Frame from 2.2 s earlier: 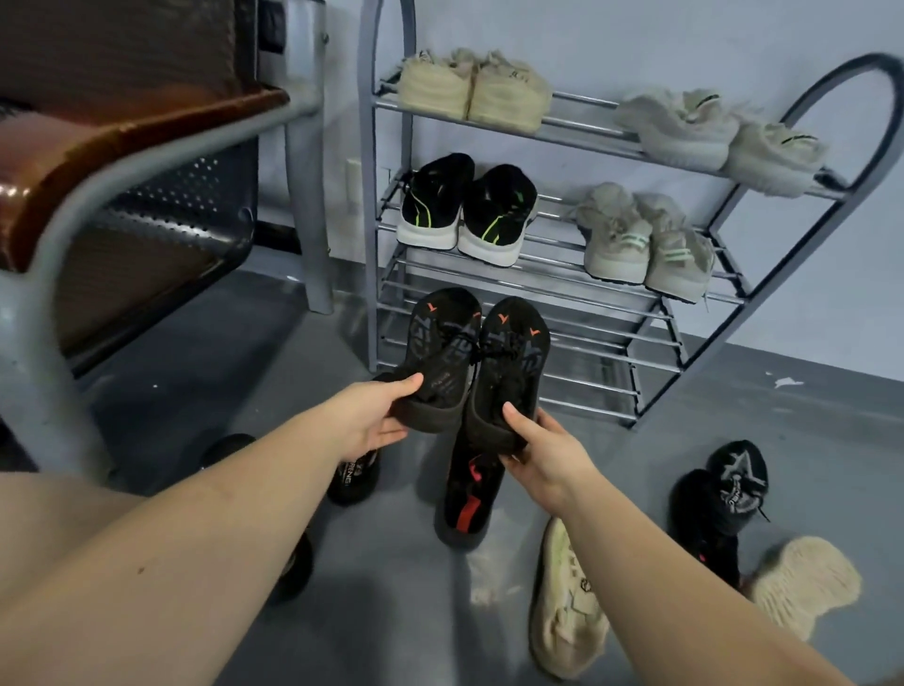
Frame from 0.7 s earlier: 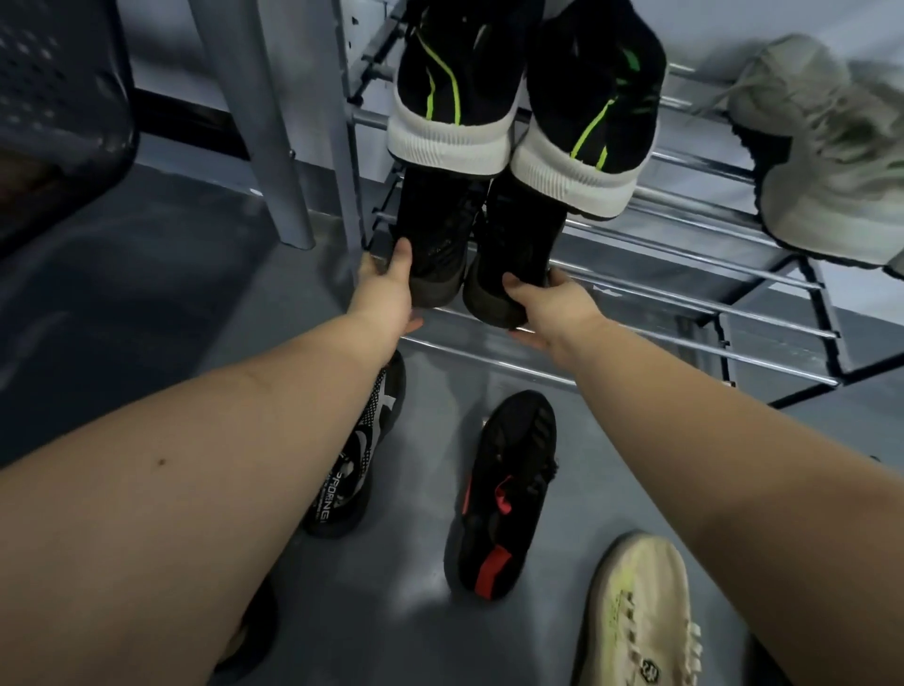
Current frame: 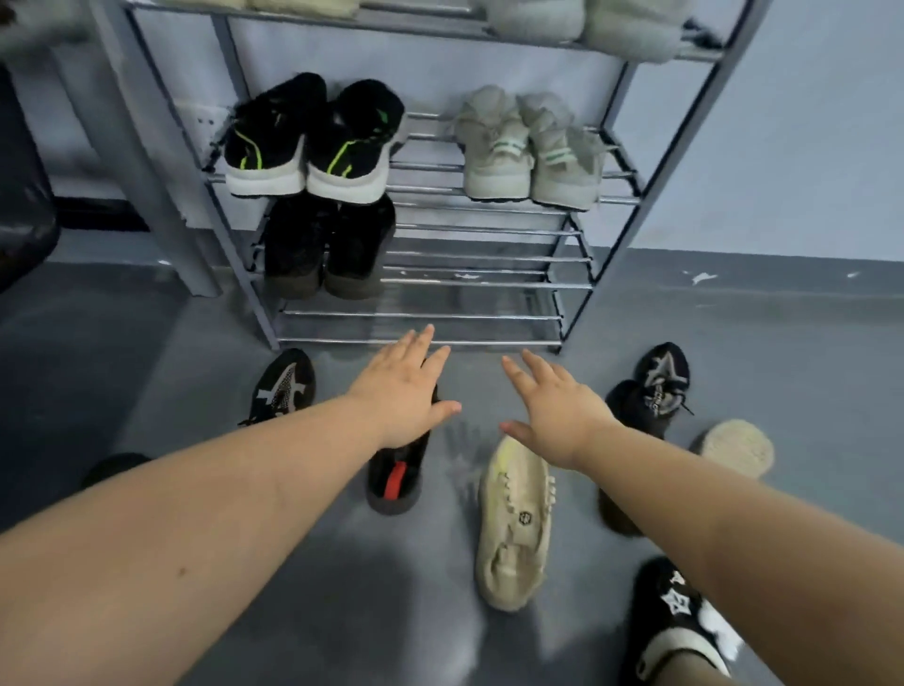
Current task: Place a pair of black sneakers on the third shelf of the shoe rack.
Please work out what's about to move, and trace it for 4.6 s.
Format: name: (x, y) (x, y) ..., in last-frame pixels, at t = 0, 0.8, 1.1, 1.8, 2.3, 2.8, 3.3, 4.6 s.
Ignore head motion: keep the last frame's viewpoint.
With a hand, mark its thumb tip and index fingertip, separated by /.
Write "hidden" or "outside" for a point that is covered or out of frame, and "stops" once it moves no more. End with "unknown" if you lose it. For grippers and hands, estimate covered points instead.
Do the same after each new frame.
black sneaker with white pattern: (660, 385) (660, 385) (660, 385) (661, 390) (633, 380) (515, 389) (379, 448) (348, 420)
black sneaker with white pattern: (281, 392) (281, 392) (281, 392) (281, 392) (281, 392) (281, 392) (281, 392) (292, 417)
left hand: (462, 396)/(447, 333) (676, 457)/(659, 403) (651, 430)/(637, 389) (650, 403)/(626, 396) (616, 411)/(599, 392) (496, 447)/(511, 424) (334, 520)/(350, 482) (282, 437)/(271, 462)
right hand: (499, 417)/(504, 349) (739, 477)/(742, 421) (687, 444)/(697, 402) (659, 414)/(679, 399) (632, 421)/(656, 385) (519, 454)/(538, 385) (353, 507)/(394, 474) (323, 459)/(351, 437)

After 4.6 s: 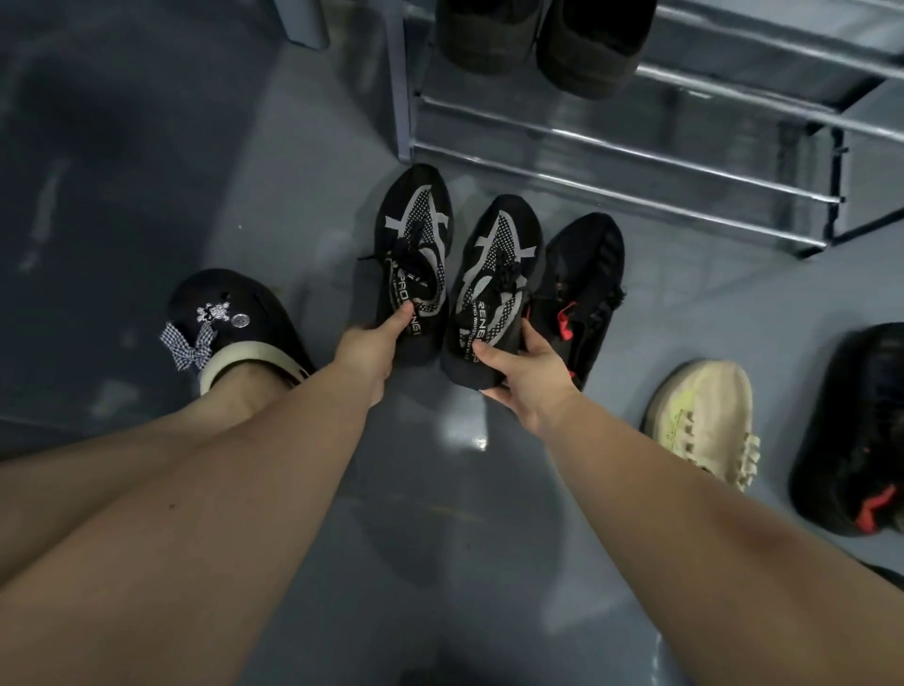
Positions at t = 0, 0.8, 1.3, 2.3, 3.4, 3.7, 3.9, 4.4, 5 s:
black sneaker with white pattern: (493, 290) (711, 378) outside outside outside outside outside outside outside
black sneaker with white pattern: (414, 262) (552, 320) (834, 178) (817, 130) (833, 51) (826, 49) (821, 50) (831, 27) (840, 14)
left hand: (415, 298)/(390, 320) (551, 394)/(541, 401) outside/(835, 280) (859, 157)/(808, 183) (865, 132)/(763, 110) (851, 134)/(760, 87) (823, 119)/(761, 59) (830, 94)/(767, 42) (813, 160)/(777, 63)
right hand: (470, 346)/(497, 316) (678, 456)/(709, 407) outside outside outside (891, 161)/outside (882, 162)/outside outside (854, 178)/outside

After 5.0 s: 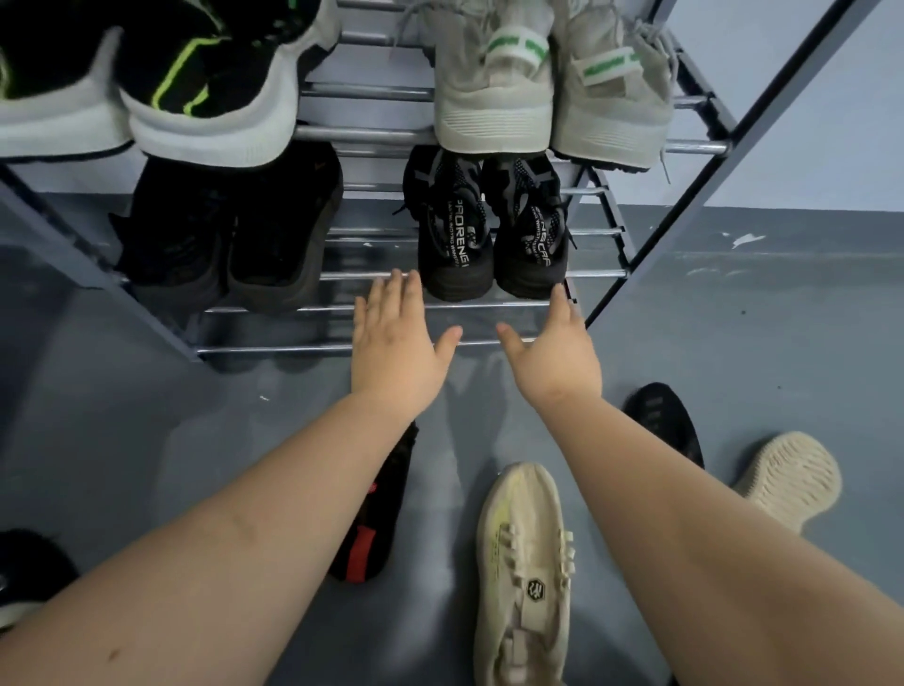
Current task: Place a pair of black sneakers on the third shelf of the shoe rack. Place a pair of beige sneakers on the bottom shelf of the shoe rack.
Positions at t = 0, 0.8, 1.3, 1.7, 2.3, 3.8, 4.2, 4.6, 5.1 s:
beige sneaker: (788, 484) (788, 484) (788, 484) (788, 484) (788, 484) (704, 557) (526, 641) (443, 589) (489, 578)
left hand: (456, 318)/(407, 260) (439, 672)/(425, 557) outside/(610, 548) (750, 629)/(740, 520) (743, 553)/(728, 491) (686, 661)/(656, 576) outside/(466, 667) outside/(387, 640) (433, 679)/(443, 622)
right hand: (501, 318)/(559, 277) (503, 685)/(519, 570) outside/(692, 559) (880, 677)/(836, 559) (773, 568)/(818, 543) (666, 566)/(643, 601) outside outside/(407, 674) (499, 674)/(475, 665)

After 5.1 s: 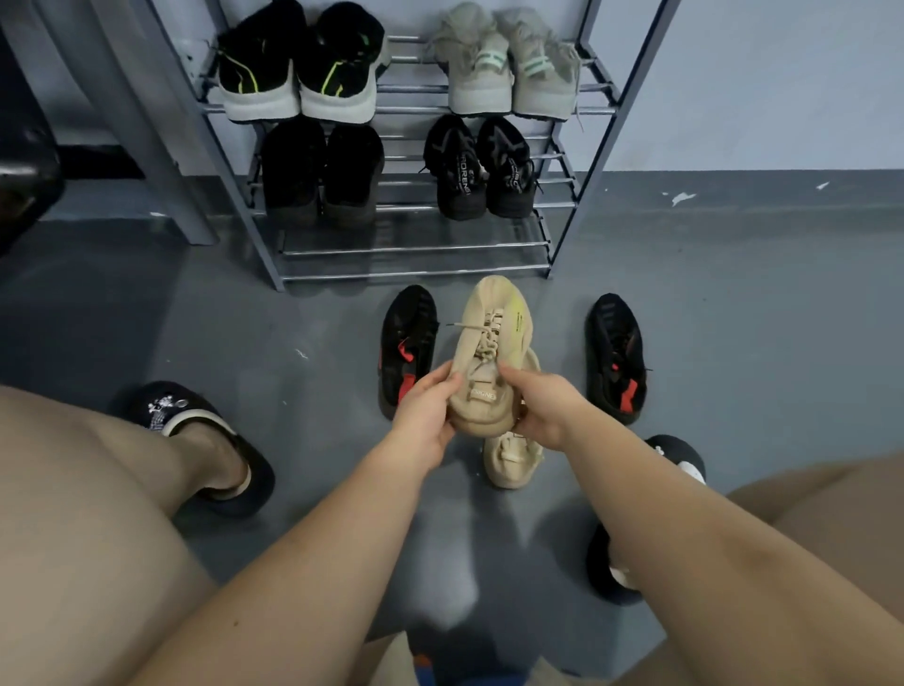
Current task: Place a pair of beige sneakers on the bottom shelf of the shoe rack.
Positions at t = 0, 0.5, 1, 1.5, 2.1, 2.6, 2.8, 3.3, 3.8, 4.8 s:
beige sneaker: (490, 355) (539, 385) (592, 428) (573, 429) (534, 389) (458, 351) (441, 342) (425, 321) (390, 287) (359, 261)
beige sneaker with round logo: (513, 453) (513, 453) (516, 411) (515, 411) (473, 397) (386, 356) (368, 348) (357, 326) (334, 286) (319, 263)
left hand: (461, 376)/(465, 362) (513, 408)/(511, 400) (513, 442)/(482, 435) (525, 446)/(511, 447) (458, 436)/(464, 437) (377, 404)/(385, 401) (355, 399)/(363, 397) (343, 373)/(352, 367) (320, 315)/(330, 312) (306, 264)/(296, 269)
right hand: (495, 365)/(483, 376) (546, 412)/(535, 410) (602, 453)/(596, 447) (584, 445)/(577, 442) (547, 408)/(537, 401) (477, 370)/(466, 364) (462, 360)/(448, 357) (445, 335)/(431, 335) (404, 288)/(395, 292) (367, 245)/(367, 249)

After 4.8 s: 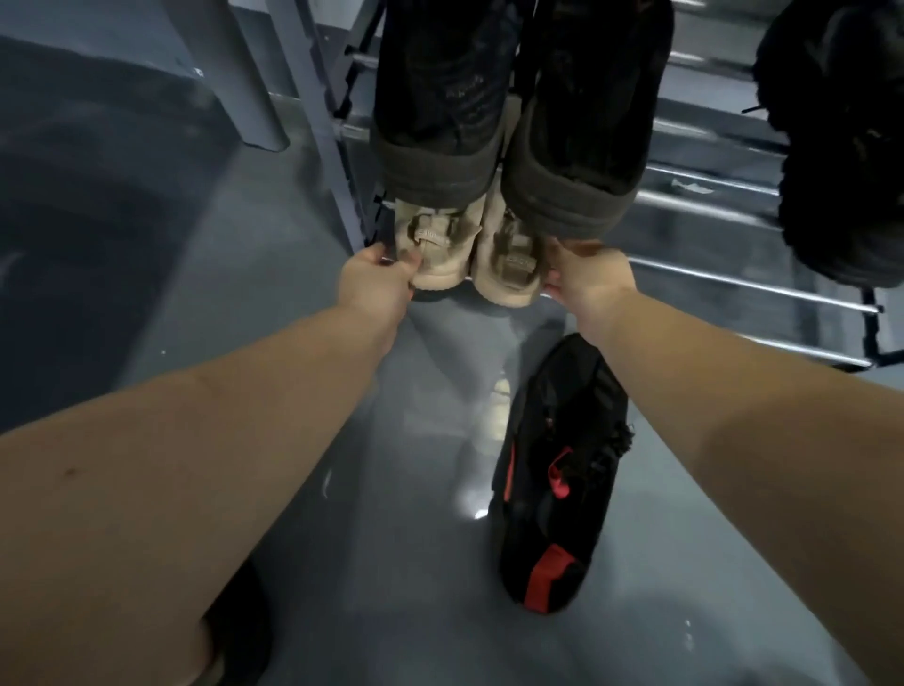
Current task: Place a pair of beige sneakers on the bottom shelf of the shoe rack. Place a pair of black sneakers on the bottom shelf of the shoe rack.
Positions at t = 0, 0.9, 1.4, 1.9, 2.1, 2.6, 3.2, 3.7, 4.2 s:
beige sneaker: (508, 255) (511, 230) stops
black sneaker with red tabs: outside outside outside outside outside (784, 518) (676, 500) (668, 495) (709, 472)
black sneaker with red tabs: (561, 471) (561, 471) (561, 471) (561, 471) (561, 471) (561, 471) (521, 430) (525, 434) (544, 419)
left hand: (416, 247)/(397, 244) (901, 628)/(828, 473) outside outside outside (789, 588)/(762, 526) (560, 614)/(520, 447) (565, 626)/(527, 474) (588, 589)/(576, 451)
right hand: (538, 236)/(533, 242) outside outside outside outside (807, 585)/(811, 518) (646, 631)/(723, 495) (666, 622)/(692, 518) (741, 621)/(771, 505)

